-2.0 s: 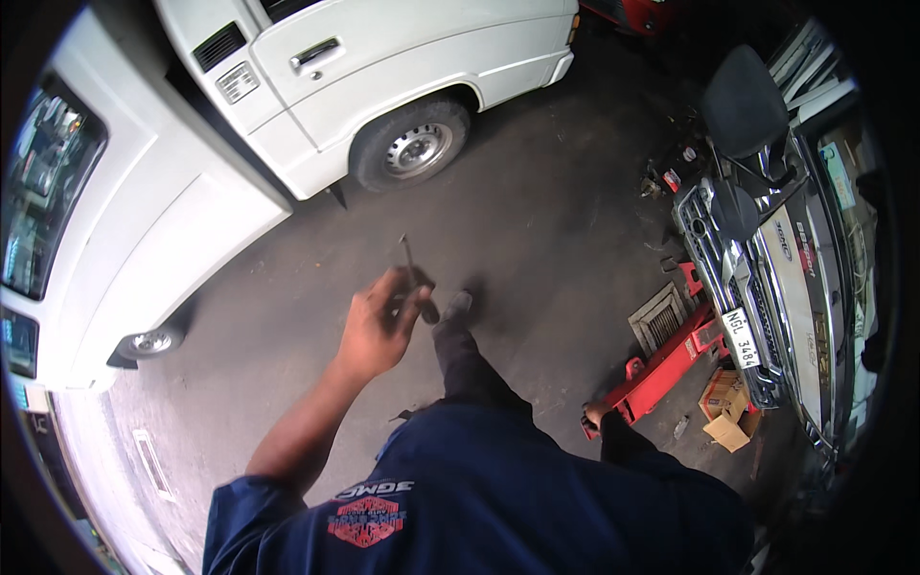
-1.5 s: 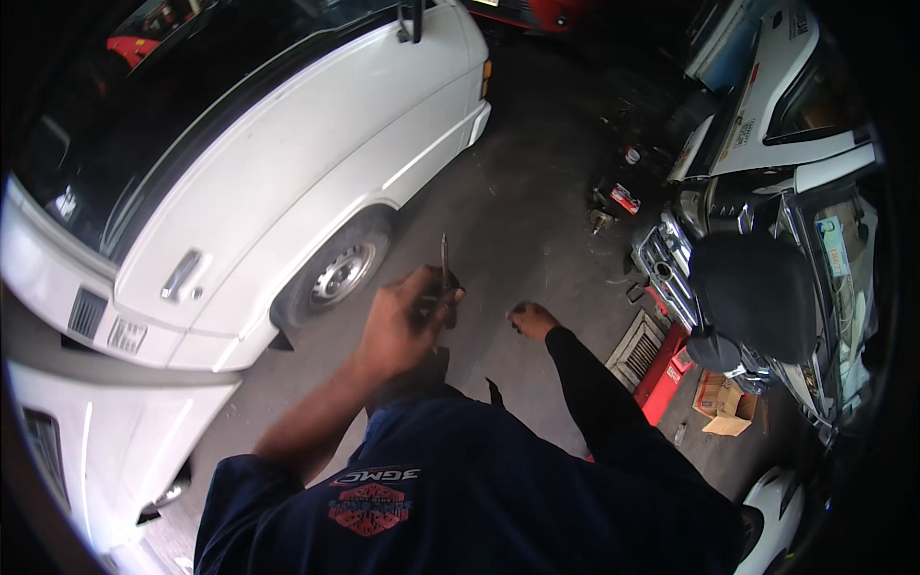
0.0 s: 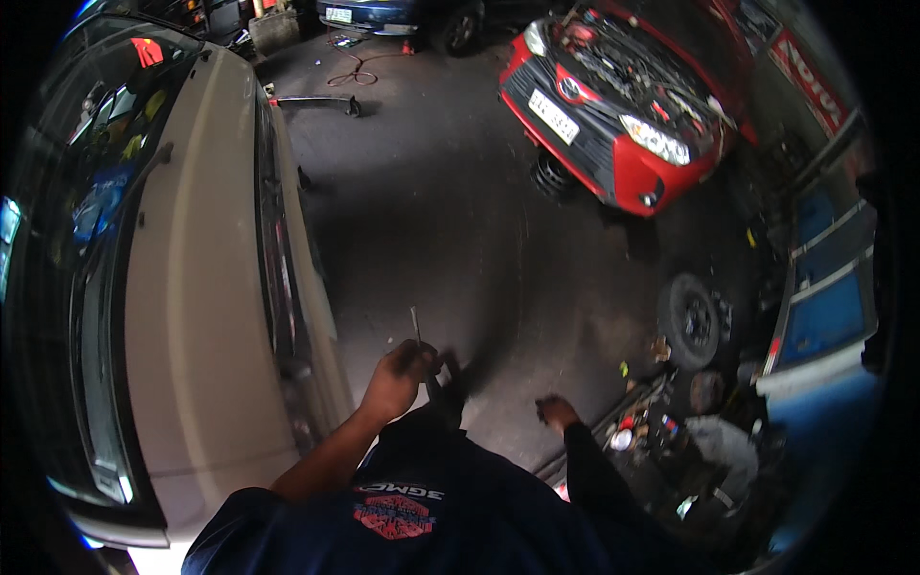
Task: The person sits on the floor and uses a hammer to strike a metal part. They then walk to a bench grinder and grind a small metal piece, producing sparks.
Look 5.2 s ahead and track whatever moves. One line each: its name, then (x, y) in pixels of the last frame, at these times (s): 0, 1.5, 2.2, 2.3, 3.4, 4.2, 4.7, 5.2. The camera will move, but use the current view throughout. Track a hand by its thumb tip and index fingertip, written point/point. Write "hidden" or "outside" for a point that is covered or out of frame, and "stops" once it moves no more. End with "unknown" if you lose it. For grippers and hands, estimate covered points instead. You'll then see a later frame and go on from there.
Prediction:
screwdriver with a dark handle: (421, 349) (284, 51) (227, 63) (224, 65) hidden (73, 225) (64, 214) (57, 204)
black power cord with plug: hidden hidden hidden hidden hidden hidden (103, 120) (73, 135)
left hand: (429, 353)/(433, 356) (290, 47)/(286, 54) (221, 61)/(230, 69) (216, 63)/(224, 70) (133, 163)/(142, 168) (71, 224)/(74, 227) (73, 229)/(75, 230) (60, 199)/(60, 205)
right hand: (536, 405)/(536, 412) (410, 100)/(418, 107) (272, 57)/(275, 59) (266, 61)/(270, 62) (146, 139)/(152, 137) (93, 147)/(98, 149) (99, 125)/(104, 122) (69, 136)/(74, 136)

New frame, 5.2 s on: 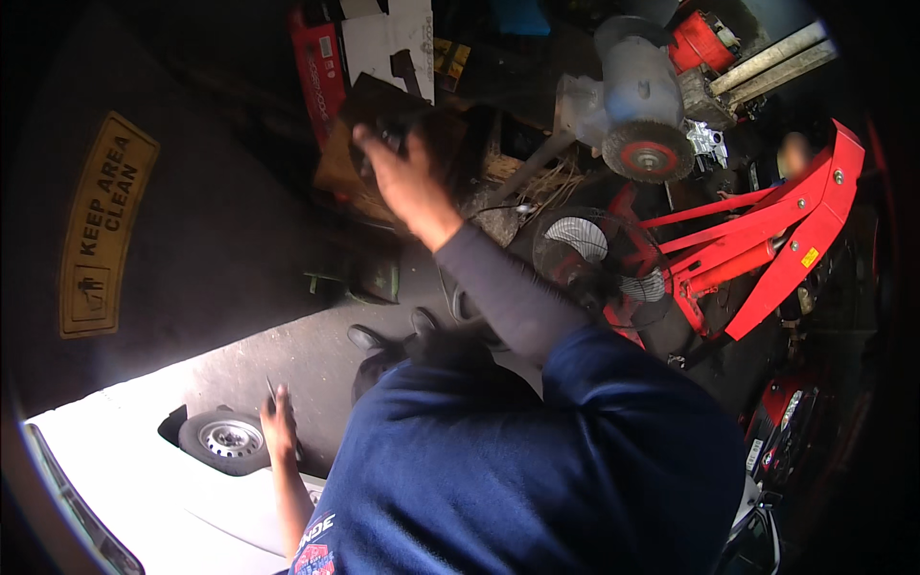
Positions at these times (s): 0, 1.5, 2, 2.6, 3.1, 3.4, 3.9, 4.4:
screwdriver with a dark handle: (275, 404) (289, 37) outside outside outside outside outside hidden
black power cord with plug: (385, 139) (318, 108) (298, 23) outside (243, 4) (233, 22) (229, 21) hidden
left hand: (283, 388)/(286, 396) (323, 23)/(331, 15) outside outside outside outside outside outside
right hand: (359, 134)/(378, 131) (320, 182)/(338, 159) (318, 90)/(337, 89) (266, 134)/(277, 120) (227, 77)/(230, 72) (218, 90)/(219, 87) (206, 103)/(209, 99) (209, 104)/(215, 98)

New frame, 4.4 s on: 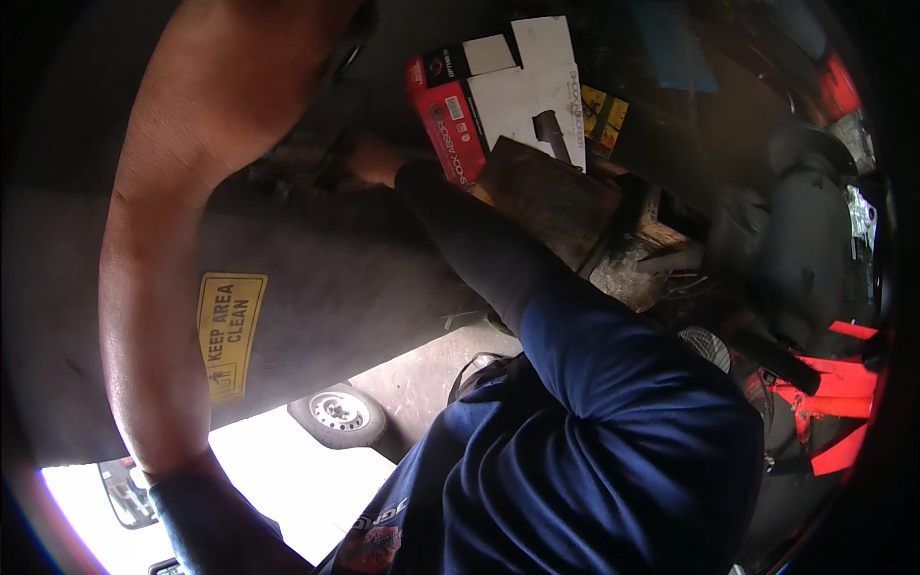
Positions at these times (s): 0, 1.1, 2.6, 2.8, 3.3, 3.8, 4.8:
screwdriver with a dark handle: hidden hidden (425, 295) (406, 309) hidden hidden (715, 478)
black power cord with plug: hidden (325, 109) (710, 200) (710, 200) (710, 200) (710, 200) hidden
left hand: outside (321, 65)/(348, 18) (445, 303)/(436, 278) (422, 320)/(413, 297) (422, 396)/(415, 391) (457, 450)/(453, 450) (717, 486)/(709, 478)
right hand: (335, 161)/(343, 150) (323, 150)/(333, 149) (745, 377)/(737, 368) (780, 376)/(775, 360) (788, 239)/(792, 212) (763, 217)/(764, 201) (757, 496)/(764, 484)

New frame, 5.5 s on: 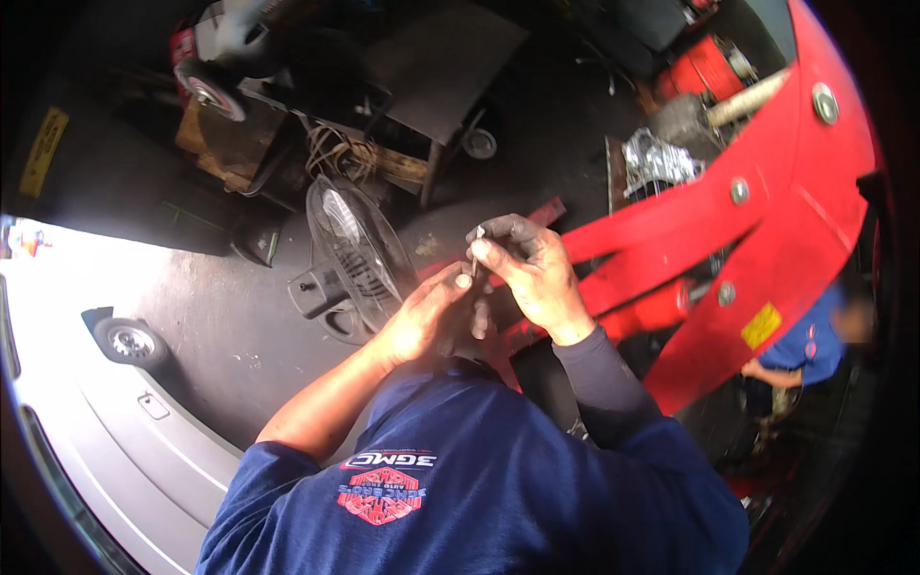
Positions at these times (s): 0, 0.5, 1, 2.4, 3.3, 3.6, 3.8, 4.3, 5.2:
screwdriver with a dark handle: (471, 285) (363, 238) (339, 192) (379, 254) (376, 249) (371, 203) (374, 208) (389, 183) (431, 42)
left hand: (466, 275)/(492, 288) (349, 246)/(388, 249) (322, 202)/(367, 202) (397, 245)/(392, 262) (394, 248)/(397, 261) (387, 198)/(386, 213) (389, 204)/(390, 219) (414, 167)/(406, 183) (459, 46)/(438, 66)
right hand: (481, 244)/(475, 238) (343, 199)/(343, 185) (297, 140)/(303, 170) (442, 2)/(454, 27) (421, 22)/(421, 45) (395, 22)/(393, 39) (385, 19)/(380, 38) (395, 13)/(395, 35) (394, 16)/(400, 32)

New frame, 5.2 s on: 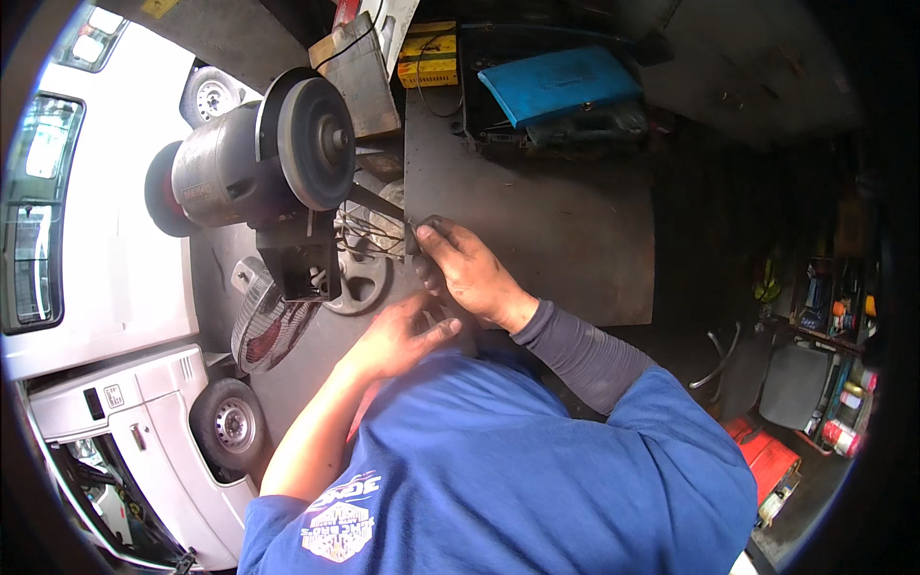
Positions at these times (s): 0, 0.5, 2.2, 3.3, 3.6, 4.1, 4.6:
screwdriver with a dark handle: (431, 292) (415, 278) (387, 261) stops
left hand: (455, 324)/(439, 301) (442, 320)/(438, 306) (413, 294)/(410, 272) (413, 294)/(411, 270) (410, 287)/(411, 266) stops
right hand: (421, 230)/(413, 251) (404, 230)/(394, 245) (359, 211)/(359, 231) (358, 210)/(360, 230) (356, 204)/(358, 224) stops

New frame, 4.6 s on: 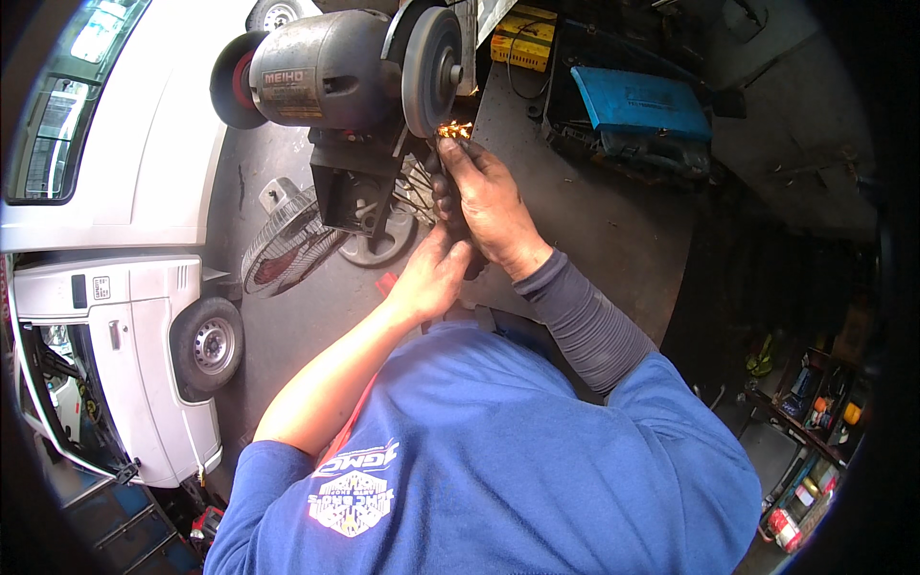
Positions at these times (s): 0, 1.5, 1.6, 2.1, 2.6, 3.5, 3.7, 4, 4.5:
right hand: (446, 141)/(434, 167) (447, 145)/(432, 147) (445, 145)/(431, 149) (447, 145)/(435, 160) (446, 142)/(433, 158) (446, 143)/(433, 159) (446, 143)/(434, 157) stops

